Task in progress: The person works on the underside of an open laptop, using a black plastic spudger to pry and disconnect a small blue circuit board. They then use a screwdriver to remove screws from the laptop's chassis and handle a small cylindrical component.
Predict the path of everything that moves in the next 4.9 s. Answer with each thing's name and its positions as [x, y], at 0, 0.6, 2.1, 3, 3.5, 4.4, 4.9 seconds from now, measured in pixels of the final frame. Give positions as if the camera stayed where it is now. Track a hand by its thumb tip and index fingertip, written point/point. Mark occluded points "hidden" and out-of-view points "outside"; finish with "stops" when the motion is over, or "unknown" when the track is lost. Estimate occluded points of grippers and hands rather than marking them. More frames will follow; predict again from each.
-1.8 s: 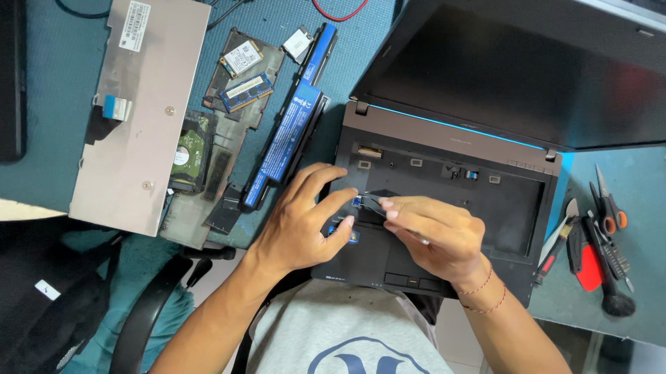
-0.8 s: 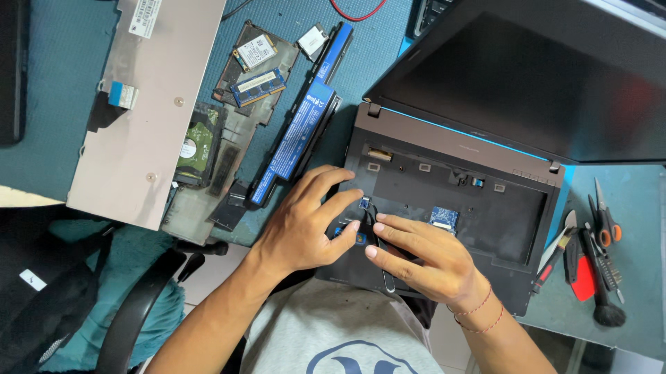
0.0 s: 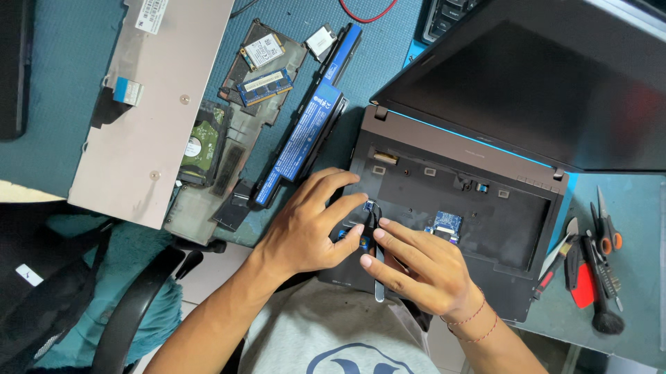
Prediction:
black tweezers: [378, 258] [453, 220] [358, 252] [366, 253] [430, 246] [527, 255] [561, 249]
left hand: [359, 223]/[364, 197] [364, 220]/[367, 200] [360, 221]/[368, 200] [364, 224]/[370, 202] [367, 225]/[368, 208] [359, 224]/[359, 191] [353, 237]/[353, 200]
right hand: [387, 246]/[366, 257] [447, 218]/[437, 202] [371, 262]/[367, 213] [372, 261]/[373, 217] [418, 250]/[422, 226] [503, 240]/[499, 236] [533, 239]/[540, 243]

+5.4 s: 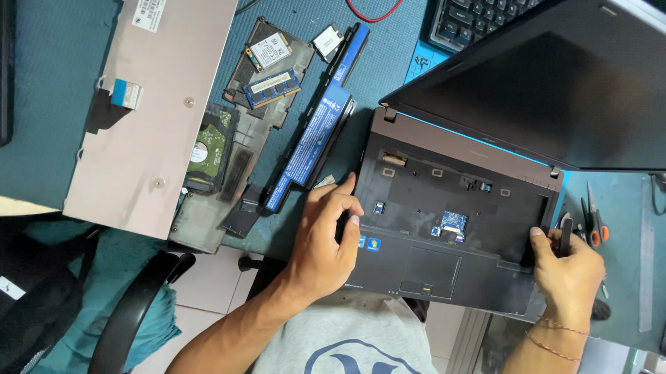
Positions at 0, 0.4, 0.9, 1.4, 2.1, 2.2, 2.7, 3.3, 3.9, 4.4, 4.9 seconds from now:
open black laptop: [473, 158] [479, 158] [486, 161] [484, 162] [486, 162] [486, 162] [499, 165] stops
black tweezers: [565, 237] [569, 238] [556, 247] [544, 247] [540, 247] [541, 248] [564, 251] [594, 268] [586, 268] [579, 268] [546, 293]
left hand: [351, 220]/[359, 215] [354, 216]/[364, 210] [362, 218]/[385, 204] [362, 222]/[384, 214] [362, 221]/[386, 209] [362, 221]/[386, 210] [392, 232]/[398, 212] [400, 231]/[398, 214] [396, 258]/[387, 213] [359, 229]/[361, 205] [343, 256]/[339, 245]
right hand: [537, 232]/[542, 244] [538, 231]/[544, 238] [537, 232]/[542, 237] [532, 233]/[542, 234] [531, 233]/[539, 236] [532, 233]/[541, 236] [556, 244]/[568, 232] [590, 279]/[595, 272] [579, 280]/[596, 271] [572, 279]/[575, 271] [533, 290]/[530, 291]

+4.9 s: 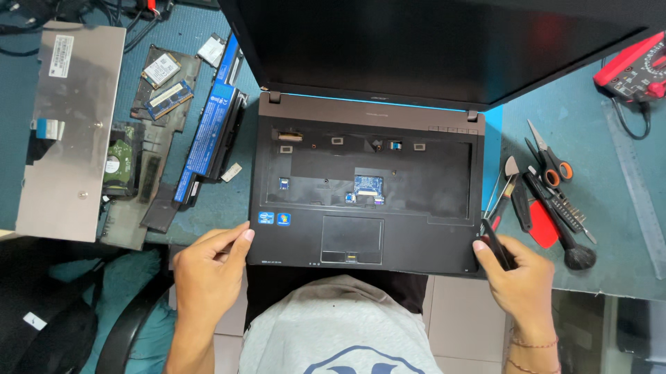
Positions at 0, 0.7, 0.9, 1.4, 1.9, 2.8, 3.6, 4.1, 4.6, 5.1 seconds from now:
black tweezers: [496, 246] [507, 207] [504, 207] [513, 190] [509, 154] [517, 120] [516, 123] [517, 131] [506, 173] [512, 173]
left hand: [247, 234]/[248, 226] [252, 223]/[252, 214] [255, 212]/[252, 202] [254, 147]/[257, 137] [262, 122]/[259, 111] [267, 101]/[263, 94] [265, 106]/[265, 101] [255, 176]/[256, 158] [290, 280]/[263, 234] [285, 272]/[265, 239]
right hand: [480, 245]/[481, 248] [487, 215]/[496, 224] [489, 215]/[495, 223] [486, 193]/[507, 218] [482, 163]/[487, 173] [483, 126]/[499, 140] [481, 130]/[499, 145] [486, 141]/[505, 153] [481, 184]/[504, 202] [482, 185]/[507, 200]

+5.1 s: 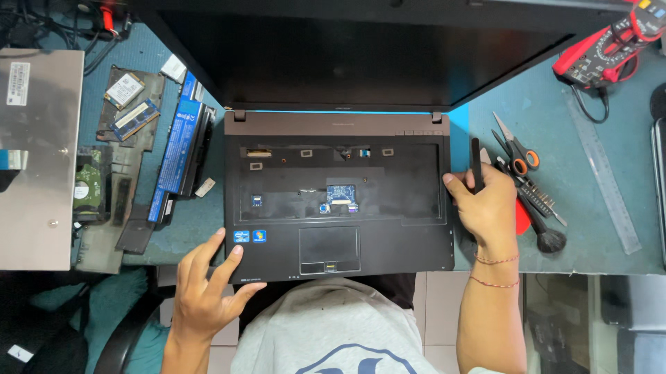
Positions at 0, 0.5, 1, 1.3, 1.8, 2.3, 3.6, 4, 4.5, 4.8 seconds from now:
black tweezers: [477, 166] [478, 191] [480, 220] [475, 219] [475, 232] [483, 238] [485, 251] [509, 232] [482, 136] [486, 136]
left hand: [263, 282]/[240, 252] [279, 274]/[251, 238] [274, 271]/[251, 236] [273, 271]/[251, 235] [276, 271]/[230, 243] [307, 287]/[335, 301] [217, 265]/[234, 289] [217, 261]/[231, 285] [222, 259]/[221, 277] [225, 173]/[221, 159]
right hand: [450, 179]/[474, 193] [455, 200]/[481, 218] [455, 229]/[483, 242] [452, 229]/[482, 242] [448, 245]/[476, 255] [448, 254]/[477, 259] [445, 259]/[485, 277] [474, 234]/[503, 260] [450, 149]/[473, 163] [449, 149]/[472, 163]

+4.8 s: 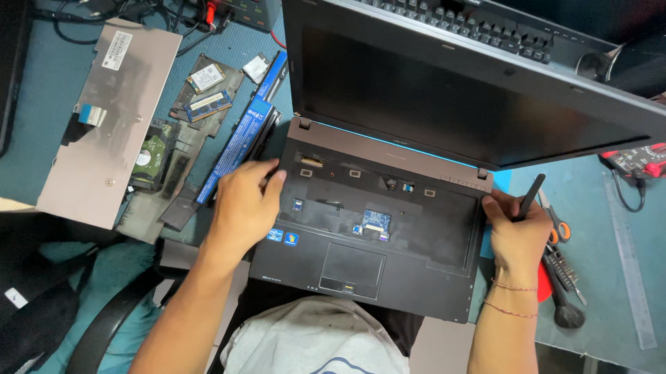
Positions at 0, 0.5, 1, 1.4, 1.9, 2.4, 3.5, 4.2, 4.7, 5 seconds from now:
open black laptop: [393, 159] [393, 160] [394, 158] [391, 161] [394, 161] [384, 164] [404, 163] [369, 173] [365, 179] [368, 179]
black tweezers: [530, 197] [533, 184] [528, 180] [527, 179] [526, 177] [507, 180] hidden hidden hidden hidden
left hand: [281, 173]/[277, 159] [295, 125]/[294, 116] [297, 125]/[293, 115] [293, 116]/[291, 129] [295, 114]/[292, 126] [283, 133]/[277, 131] [271, 173]/[260, 175] [234, 196]/[217, 215] [228, 193]/[216, 210] [231, 188]/[220, 203]
right hand: [489, 201]/[512, 220] [490, 184]/[511, 203] [489, 180]/[508, 195] [491, 175]/[515, 194] [490, 175]/[516, 192] [488, 171]/[493, 191] [511, 174]/[510, 149] [468, 189]/[468, 179] [474, 195]/[465, 188] [474, 198]/[469, 189]

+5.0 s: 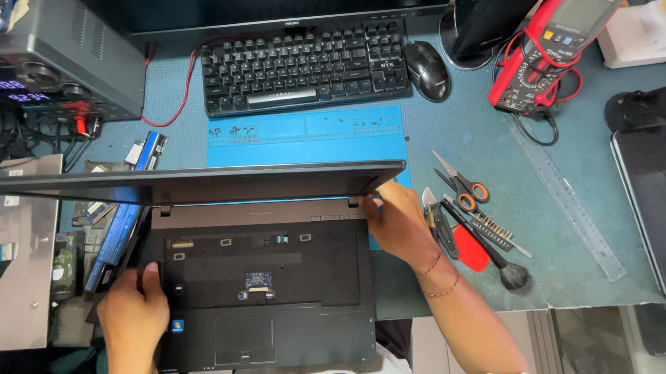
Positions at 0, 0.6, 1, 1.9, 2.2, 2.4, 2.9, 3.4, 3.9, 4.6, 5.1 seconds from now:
red and black screwdriver: [439, 261] [439, 261] [439, 261] [433, 252] [440, 260] [441, 247] [447, 234] [441, 218] [434, 183] [353, 118] [409, 268]
thin silver metal pry tool: [426, 257] [426, 257] [426, 257] [426, 257] [423, 233] [428, 241] [436, 246] [431, 251] [425, 233] stops
left hand: [152, 269]/[150, 284] [148, 269]/[140, 265] [301, 272]/[303, 269] [396, 315]/[395, 302] [421, 289]/[419, 270] [433, 264]/[414, 225] [430, 238]/[419, 238] [428, 245]/[415, 224] [428, 270]/[431, 270] [372, 302]/[367, 309] [381, 288]/[385, 260]
right hand: [368, 199]/[360, 193] [370, 198]/[364, 191] [413, 181]/[413, 189] [432, 227]/[431, 226] [437, 244]/[440, 242] [442, 243]/[445, 241] [436, 233]/[447, 233] [440, 222]/[432, 214] [432, 189]/[424, 175] [356, 123]/[348, 116] [399, 271]/[391, 267]

